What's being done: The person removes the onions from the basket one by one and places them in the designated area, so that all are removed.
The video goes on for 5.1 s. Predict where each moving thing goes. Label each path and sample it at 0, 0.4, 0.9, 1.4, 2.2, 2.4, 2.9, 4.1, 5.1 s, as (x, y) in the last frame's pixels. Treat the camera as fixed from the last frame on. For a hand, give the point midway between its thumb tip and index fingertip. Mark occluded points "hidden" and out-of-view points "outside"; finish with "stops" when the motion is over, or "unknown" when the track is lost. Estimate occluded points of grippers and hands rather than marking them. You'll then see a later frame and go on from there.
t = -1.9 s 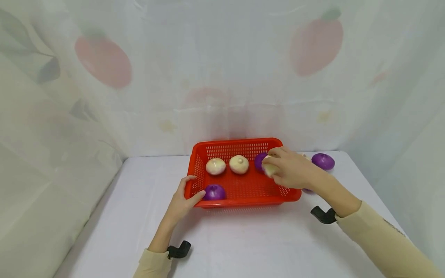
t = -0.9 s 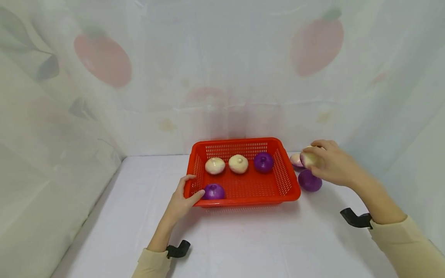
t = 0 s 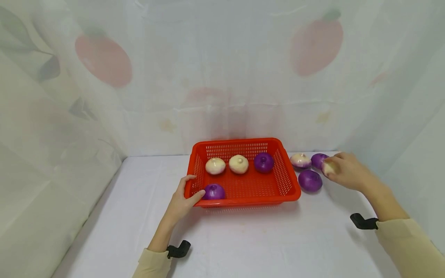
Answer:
white onion with purple tinge: (332, 168) (332, 174) (332, 178) stops
right hand: (322, 169) (324, 174) (323, 178) (325, 177) (315, 169) (311, 169) (293, 178) (284, 183) (284, 182)

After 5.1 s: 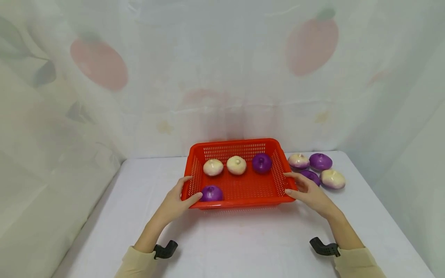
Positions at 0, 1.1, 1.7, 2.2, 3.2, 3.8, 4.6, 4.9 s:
purple onion: (212, 195) (212, 195) (212, 195) (213, 189) (207, 176) (186, 161) (177, 163) (178, 166)
left hand: (191, 186) (203, 185) (211, 191) (214, 190) (206, 178) (185, 161) (175, 164) (177, 167)

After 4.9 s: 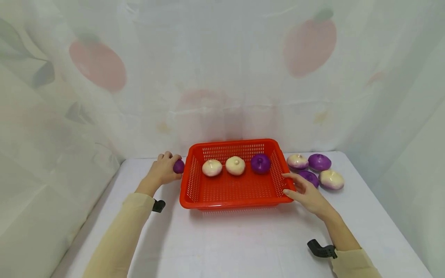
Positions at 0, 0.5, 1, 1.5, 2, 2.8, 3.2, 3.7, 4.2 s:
left hand: (176, 167) (180, 171) (177, 169) (173, 157) (184, 145) (211, 152) (215, 158) (218, 165) (218, 166)

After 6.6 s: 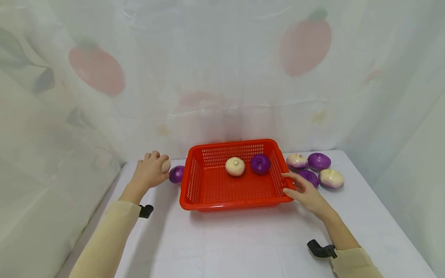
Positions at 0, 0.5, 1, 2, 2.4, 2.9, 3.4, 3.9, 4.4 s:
white onion: (161, 165) (157, 171) (158, 176) stops
left hand: (161, 166) (157, 170) (158, 175) (160, 171) (164, 166) (175, 155) (190, 151) (207, 149) (223, 152)

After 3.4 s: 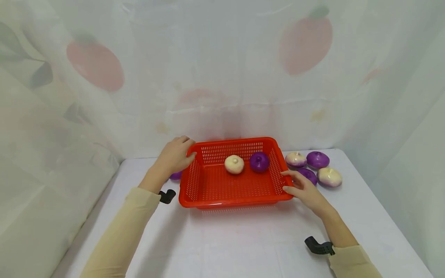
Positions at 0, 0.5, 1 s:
left hand: (189, 149) (207, 147) (222, 151)

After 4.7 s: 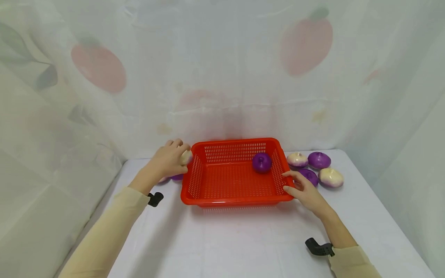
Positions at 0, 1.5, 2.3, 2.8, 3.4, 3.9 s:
white onion: (184, 158) (174, 185) (174, 189) stops
left hand: (182, 159) (178, 186) (177, 188) (174, 183) (180, 166) (205, 158)

